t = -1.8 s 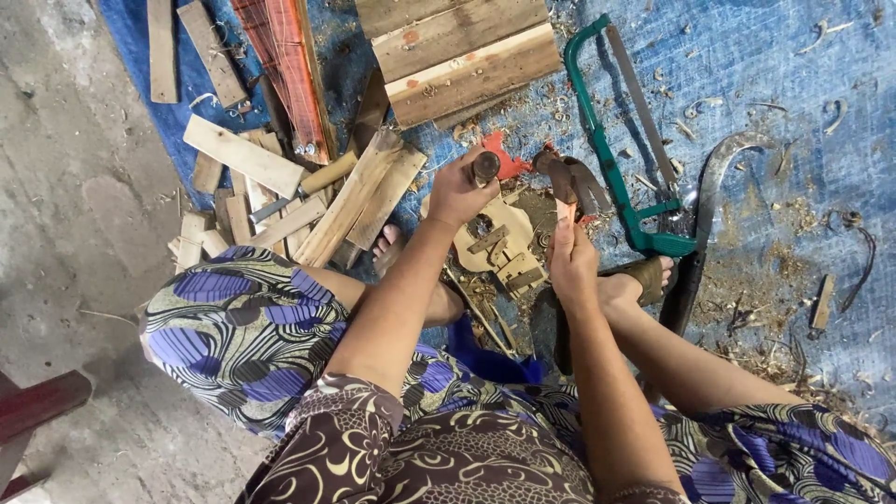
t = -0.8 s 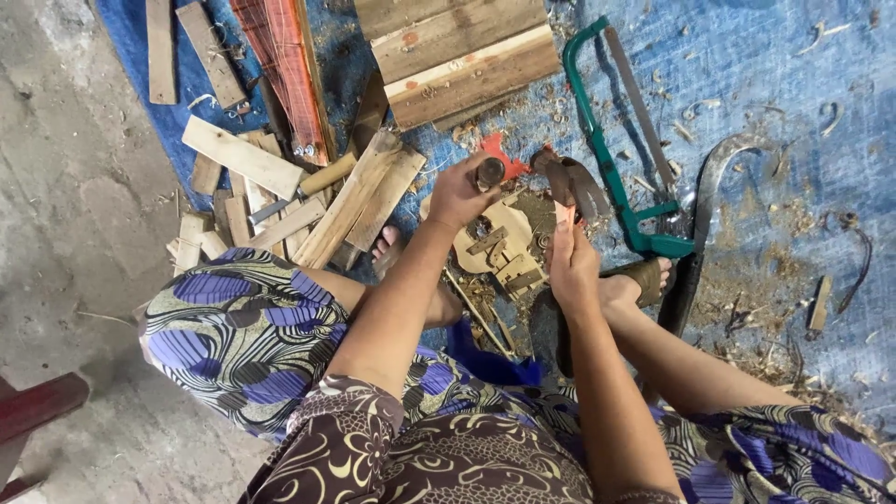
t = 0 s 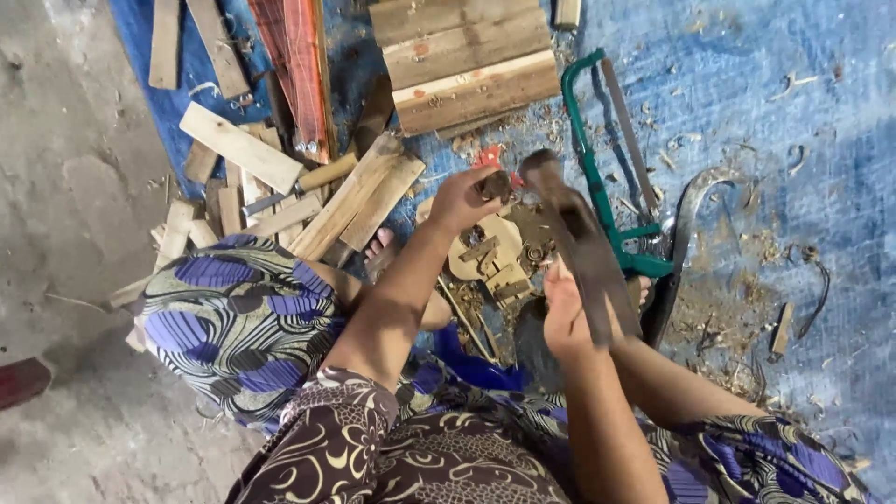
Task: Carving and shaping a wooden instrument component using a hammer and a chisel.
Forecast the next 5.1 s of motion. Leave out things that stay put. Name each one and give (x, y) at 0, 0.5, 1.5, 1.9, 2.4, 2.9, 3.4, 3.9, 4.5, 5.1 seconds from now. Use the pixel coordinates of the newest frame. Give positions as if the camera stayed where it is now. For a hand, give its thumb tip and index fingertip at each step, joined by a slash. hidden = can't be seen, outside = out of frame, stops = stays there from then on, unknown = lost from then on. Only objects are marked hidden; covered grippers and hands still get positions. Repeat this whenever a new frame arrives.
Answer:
claw hammer with wooden handle and black grip: (574, 259) (543, 254) (531, 272) (531, 272) (542, 259) (541, 238) (539, 239) (526, 270) stops
chisel with dark wooden handle: (491, 188) (458, 193) (471, 183) (478, 185) (486, 183) (499, 190) (496, 194) (441, 186) (460, 167) (484, 171)
left hand: (503, 206)/(498, 174) (481, 204)/(479, 184) (490, 195)/(481, 189) (495, 197)/(484, 187) (500, 204)/(496, 172) (505, 208)/(507, 180) (505, 209)/(504, 177) (465, 186)/(447, 185) (485, 173)/(469, 173) (498, 184)/(487, 175)
right hand: (551, 283)/(556, 266) (541, 245)/(543, 267) (527, 260)/(534, 283) (527, 262)/(534, 282) (539, 251)/(542, 273) (536, 241)/(537, 256) (536, 243)/(541, 239) (521, 258)/(530, 273) (521, 259)/(529, 278) (521, 258)/(528, 280)

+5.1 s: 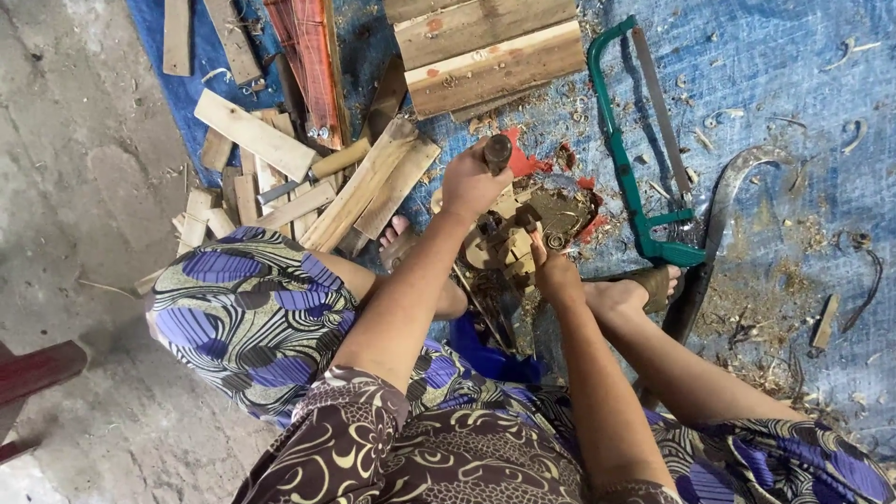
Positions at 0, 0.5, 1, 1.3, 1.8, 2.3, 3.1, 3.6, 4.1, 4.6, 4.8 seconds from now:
claw hammer with wooden handle and black grip: (539, 253) (540, 254) (541, 253) (541, 253) (539, 247) (573, 241) (528, 235) (545, 230) (546, 254) (573, 234) (629, 289)
chisel with dark wooden handle: (496, 154) (504, 162) (506, 162) (506, 159) (508, 160) (513, 165) (508, 171) (508, 176) (460, 161) (498, 165) (512, 167)
left hand: (511, 168)/(499, 158) (510, 180)/(507, 161) (509, 183)/(508, 158) (509, 183)/(510, 156) (512, 183)/(512, 148) (518, 186)/(518, 149) (517, 194)/(517, 155) (518, 202)/(520, 164) (475, 172)/(479, 157) (507, 186)/(510, 167) (514, 191)/(516, 156)
right hand: (534, 245)/(541, 267) (532, 246)/(541, 267) (534, 246)/(540, 269) (534, 246)/(542, 267) (538, 239)/(541, 256) (585, 265)/(582, 244) (551, 228)/(543, 249) (559, 238)/(547, 252) (533, 251)/(547, 263) (563, 238)/(564, 255) (609, 274)/(584, 301)

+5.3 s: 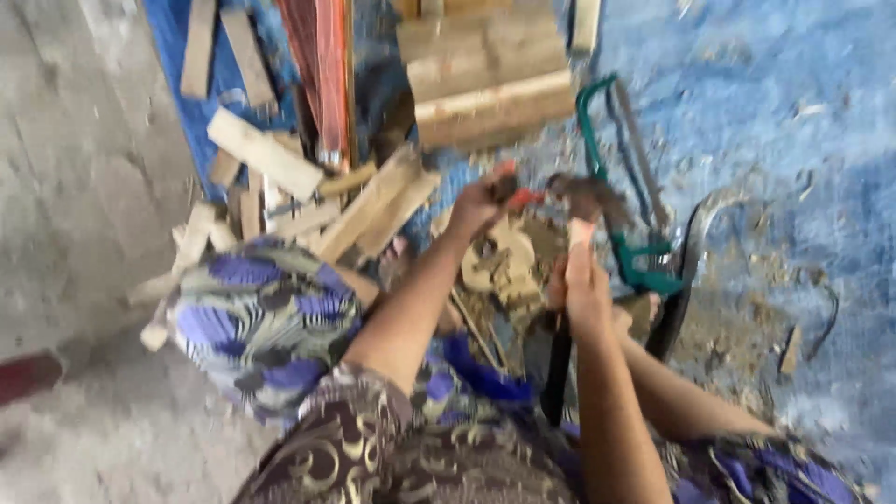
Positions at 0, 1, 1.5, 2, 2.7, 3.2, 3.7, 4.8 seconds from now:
claw hammer with wooden handle and black grip: (578, 259) (591, 231) (624, 269) (624, 269) (624, 269) (624, 269) (624, 269) (662, 272)
chisel with dark wooden handle: (501, 188) (487, 124) (452, 82) (456, 93) (443, 98) (443, 87) (454, 96) (500, 168)
carved wooden instrument piece with round hole: (496, 259) (496, 259) (479, 221) (508, 205) (555, 182) (566, 251) (516, 225) (527, 241)
left hand: (513, 208)/(509, 179) (510, 142)/(491, 139) (486, 90)/(471, 84) (485, 97)/(475, 81) (477, 98)/(466, 77) (475, 86)/(464, 66) (481, 101)/(474, 82) (519, 186)/(515, 168)
right hand: (574, 254)/(554, 283) (600, 244)/(612, 253) (538, 278)/(563, 245) (549, 237)/(547, 209) (555, 246)/(588, 216) (615, 315)/(614, 262) (543, 273)/(554, 244) (645, 272)/(645, 270)

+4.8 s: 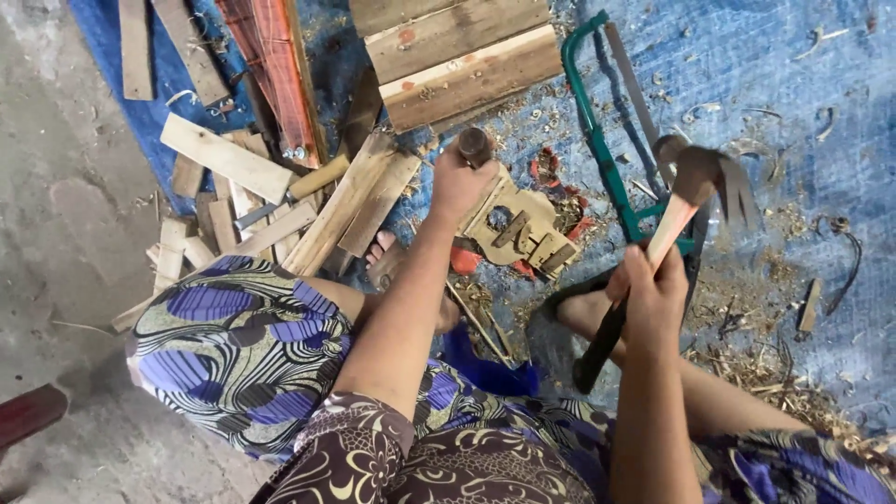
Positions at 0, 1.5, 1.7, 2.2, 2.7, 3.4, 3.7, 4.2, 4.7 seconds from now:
claw hammer with wooden handle and black grip: (658, 245) (632, 269) (617, 258) (550, 246) (546, 235) (565, 271) (554, 266) stops
chisel with dark wooden handle: (475, 148) (489, 170) (493, 174) (497, 175) (498, 171) (483, 165) (479, 165) (432, 154) (460, 164)
left hand: (497, 166)/(491, 146) (502, 187)/(509, 163) (506, 192)/(511, 165) (524, 188)/(521, 160) (524, 185)/(521, 171) (501, 183)/(504, 157) (498, 187)/(501, 164) (448, 164)/(450, 146) (477, 183)/(486, 157)
right hand: (640, 249)/(639, 246) (619, 276)/(611, 282) (621, 271)/(594, 275) (547, 254)/(553, 252) (546, 243)/(544, 244) (560, 269)/(556, 274) (547, 265)/(545, 270) (548, 264)/(538, 270) (546, 262)/(537, 267)

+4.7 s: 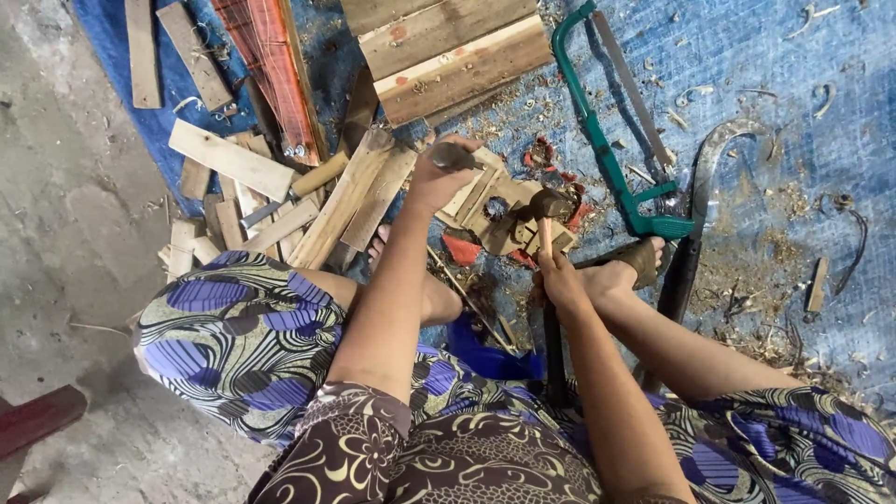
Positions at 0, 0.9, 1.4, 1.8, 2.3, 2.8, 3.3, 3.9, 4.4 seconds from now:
claw hammer with wooden handle and black grip: (546, 258) (545, 259) (557, 233) (526, 245) (539, 237) (556, 254) (549, 257) stops
chisel with dark wooden handle: (452, 157) (461, 160) (467, 171) (485, 175) (487, 165) (463, 186) (440, 166) (459, 174) (468, 179)
left hand: (470, 174)/(478, 149) (475, 178)/(488, 154) (486, 189)/(494, 167) (501, 184)/(496, 151) (494, 185)/(501, 160) (488, 189)/(484, 172) (464, 178)/(460, 163) (481, 182)/(481, 166) (488, 182)/(487, 168)
right hand: (544, 251)/(536, 258) (543, 252)/(541, 256) (557, 238)/(541, 232) (528, 247)/(531, 242) (534, 255)/(538, 250) (554, 237)/(537, 262) (549, 247)/(535, 263) stops

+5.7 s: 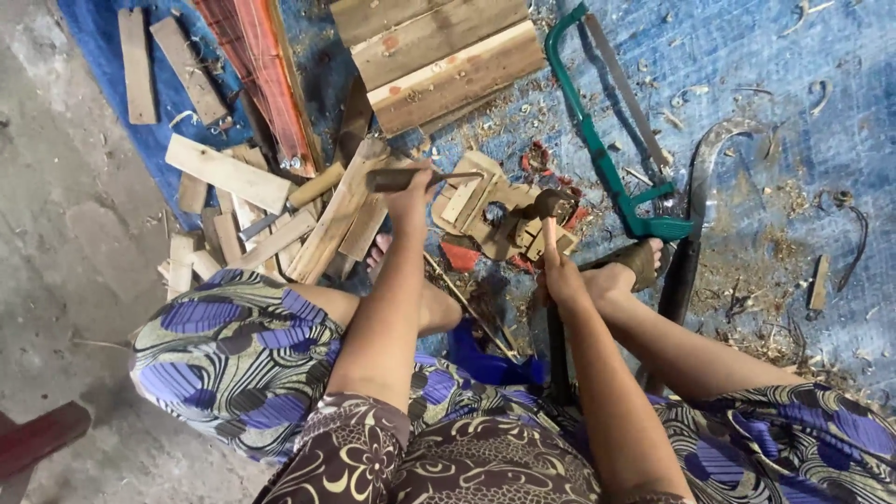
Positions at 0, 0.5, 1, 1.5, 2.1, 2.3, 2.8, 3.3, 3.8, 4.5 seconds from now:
claw hammer with wooden handle and black grip: (550, 258) (545, 261) (547, 259) (601, 262) (554, 255) (537, 253) (539, 263) (538, 264) (539, 265) (534, 255)
chisel with dark wooden handle: (413, 179) (440, 178) (474, 178) (488, 172) (491, 171) (487, 174) (418, 189) (443, 167) (480, 186) (474, 180)
left hand: (430, 168)/(419, 167) (465, 184)/(461, 164) (493, 185)/(491, 167) (503, 184)/(499, 174) (508, 184)/(496, 174) (503, 189)/(497, 178) (430, 177)/(423, 182) (474, 166)/(461, 159) (499, 191)/(496, 170) (492, 193)/(488, 173)
right hand: (547, 246)/(535, 270) (548, 249)/(533, 270) (548, 247)/(535, 266) (579, 269)/(555, 270) (546, 262)/(535, 292) (538, 257)/(526, 281) (534, 247)/(530, 264) (537, 251)/(528, 274) (536, 250)/(525, 274) (527, 267)/(514, 275)

